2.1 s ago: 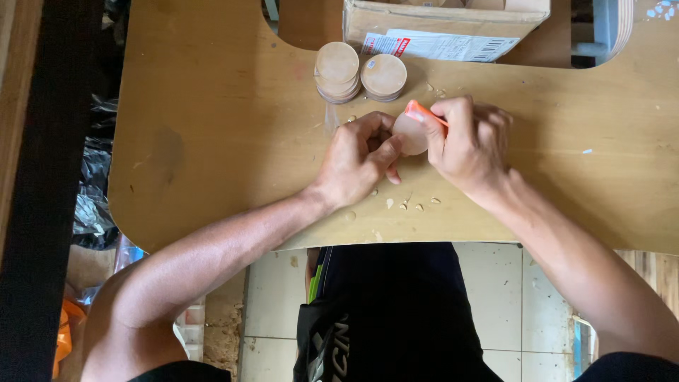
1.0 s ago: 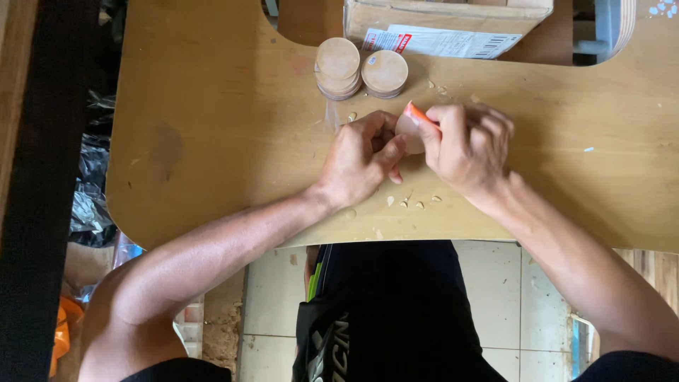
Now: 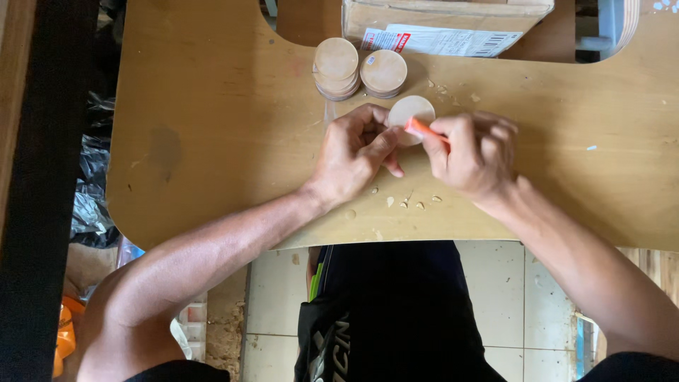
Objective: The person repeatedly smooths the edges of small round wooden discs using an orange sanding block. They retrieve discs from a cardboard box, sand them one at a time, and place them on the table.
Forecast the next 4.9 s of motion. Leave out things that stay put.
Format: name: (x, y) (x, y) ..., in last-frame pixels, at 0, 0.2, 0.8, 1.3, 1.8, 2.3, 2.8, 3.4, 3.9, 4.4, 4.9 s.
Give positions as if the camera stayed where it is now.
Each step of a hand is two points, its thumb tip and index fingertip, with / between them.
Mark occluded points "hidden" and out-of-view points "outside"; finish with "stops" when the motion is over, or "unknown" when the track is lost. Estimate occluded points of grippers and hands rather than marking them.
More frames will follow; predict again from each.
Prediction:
orange sanding block: (422, 129) (434, 109) (421, 139) (487, 70) (458, 112) (464, 66) (423, 59) (418, 58) (420, 60) (425, 90) (418, 99)
round wooden disc: (411, 118) (408, 117) (410, 116) (417, 109) (415, 111) (383, 70) (335, 59) (337, 62) (337, 65) (339, 59) (339, 59)
wooden disc with blue spot: hidden hidden hidden hidden hidden (423, 71) (386, 68) stops
left hand: (392, 133)/(400, 131) (392, 130)/(400, 129) (395, 129)/(402, 128) (400, 121)/(400, 129) (402, 122)/(399, 128) (361, 66)/(362, 83) (333, 97)/(335, 30) (331, 92)/(330, 55) (334, 99)/(332, 43) outside outside
right hand: (420, 131)/(438, 127) (431, 111)/(449, 105) (417, 136)/(432, 133) (487, 71)/(487, 56) (410, 144)/(440, 89) (416, 97)/(440, 50) (381, 91)/(402, 57) (379, 94)/(397, 57) (380, 99)/(406, 65) (403, 102)/(413, 78) (400, 108)/(414, 93)

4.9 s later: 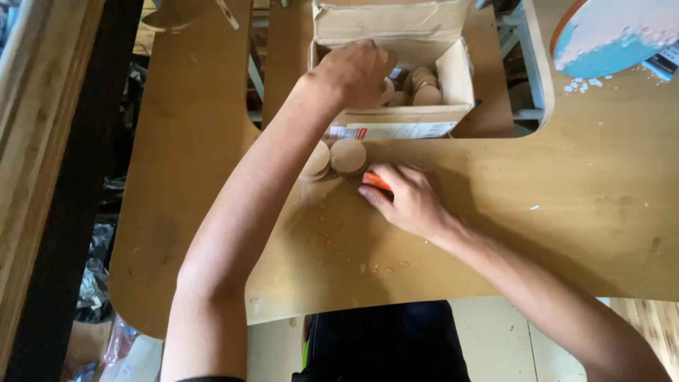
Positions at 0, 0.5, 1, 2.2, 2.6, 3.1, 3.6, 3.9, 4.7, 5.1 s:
orange sanding block: (376, 181) (374, 181) (375, 179) (373, 183) (374, 181) (433, 156) (426, 172) (435, 180) (415, 179) (402, 189)
pale round wooden disc: hidden hidden hidden hidden (421, 71) (374, 189) (378, 206) (376, 200) (368, 196) (371, 210)
left hand: (378, 85)/(374, 80) (393, 59)/(394, 73) (413, 50)/(412, 64) (419, 47)/(427, 48) (395, 64)/(403, 67) (355, 184)/(357, 181) (368, 225)/(361, 182) (375, 228)/(369, 181) (365, 215)/(359, 173) (377, 240)/(374, 185)
right hand: (361, 189)/(372, 177) (359, 188)/(371, 177) (360, 184)/(371, 177) (358, 186)/(370, 179) (359, 187)/(367, 175) (408, 173)/(415, 171) (392, 185)/(415, 185) (397, 187)/(420, 187) (382, 201)/(405, 203) (382, 212)/(392, 199)

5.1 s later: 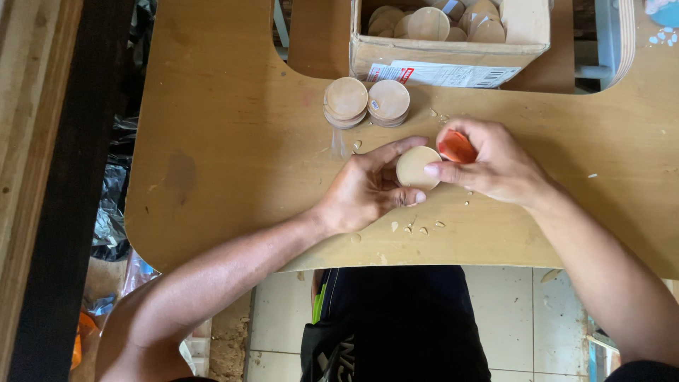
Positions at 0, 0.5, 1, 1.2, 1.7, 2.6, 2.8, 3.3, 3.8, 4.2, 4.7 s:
orange sanding block: (456, 147) (447, 136) (442, 145) (448, 144) (433, 142) (430, 137) (433, 140) (436, 147) (429, 153) (437, 144) (438, 144)
pale round wooden disc: (419, 169) (413, 151) (411, 149) (414, 149) (409, 146) stops
left hand: (424, 201)/(425, 140) (412, 173)/(414, 120) (411, 173)/(408, 120) (414, 175)/(413, 121) (410, 172)/(409, 120) (407, 170)/(405, 121) stops
right hand: (431, 172)/(442, 158) (440, 142)/(430, 131) (448, 144)/(450, 131) (450, 143)/(454, 125) (431, 155)/(424, 134) (435, 150)/(425, 140) (435, 153)/(427, 140) (434, 154)/(422, 147) (432, 158)/(419, 154) (438, 149)/(425, 145) (442, 149)/(440, 146)

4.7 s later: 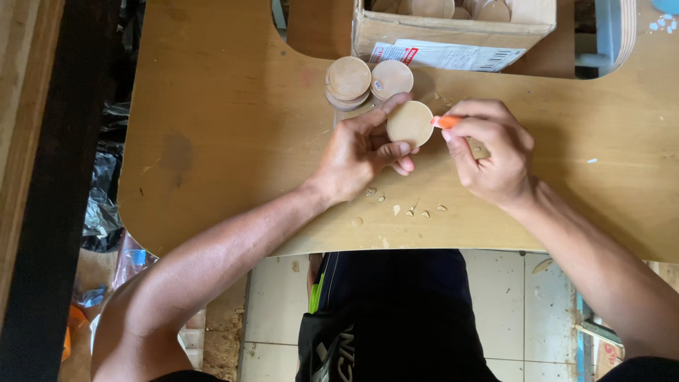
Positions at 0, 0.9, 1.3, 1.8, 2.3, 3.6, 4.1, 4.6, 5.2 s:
orange sanding block: (446, 122) (437, 143) (444, 138) (439, 155) (445, 154) (434, 144) (440, 130) (438, 129) (432, 139)
right hand: (449, 128)/(447, 124) (442, 136)/(431, 132) (449, 126)/(437, 127) (445, 142)/(430, 143) (440, 141)/(437, 142) (430, 145)/(423, 140) (437, 131)/(431, 128) (445, 126)/(433, 126) (438, 137)/(427, 134)

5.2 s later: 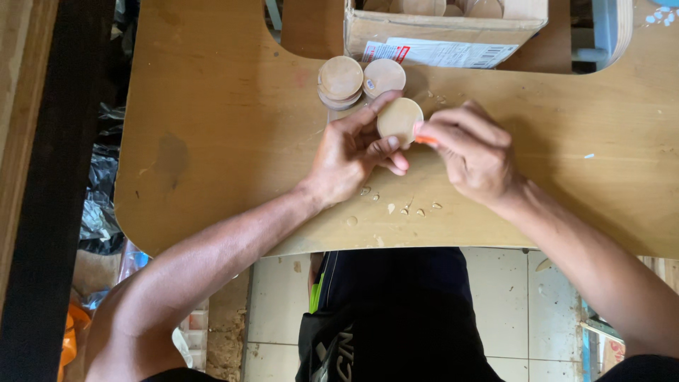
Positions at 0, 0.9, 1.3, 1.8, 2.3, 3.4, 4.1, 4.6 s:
orange sanding block: (424, 137) (428, 143) (434, 136) (461, 125) (440, 126) (442, 123) (439, 131) (435, 137)
left hand: (396, 141)/(398, 94) (398, 140)/(399, 94) (398, 141)/(397, 94) (396, 137)/(396, 91) (392, 129)/(403, 103) (390, 130)/(402, 129) (391, 134)/(399, 130) (403, 141)/(406, 135)
right hand: (430, 135)/(418, 131) (430, 138)/(417, 128) (433, 134)/(427, 119) (461, 125)/(453, 115) (431, 124)/(428, 131) (431, 121)/(436, 127) (427, 128)/(434, 135) (426, 133)/(428, 143)

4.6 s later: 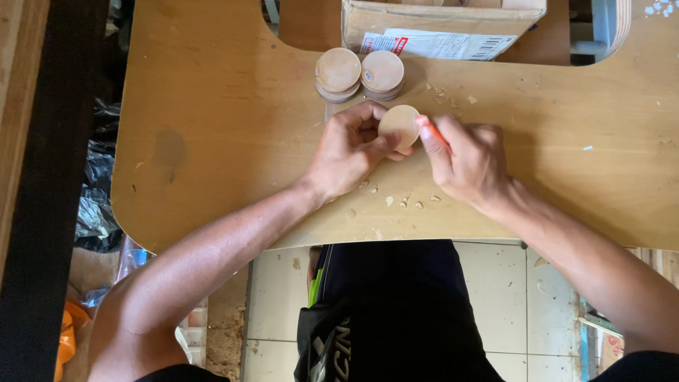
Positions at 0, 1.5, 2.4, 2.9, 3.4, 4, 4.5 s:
orange sanding block: (433, 131) (423, 132) (418, 139) (423, 141) (431, 131) (430, 129) (425, 132)
left hand: (401, 135)/(403, 129) (393, 123)/(398, 129) (387, 118)/(393, 128) (389, 121)/(395, 132) (396, 130)/(401, 135) (404, 148)/(403, 136) (405, 142)/(401, 140)
right hand: (423, 127)/(426, 137) (423, 124)/(416, 111) (422, 131)/(412, 128) (423, 133)/(420, 128) (426, 121)/(425, 120) (421, 116)/(422, 115) (417, 119)/(420, 120)

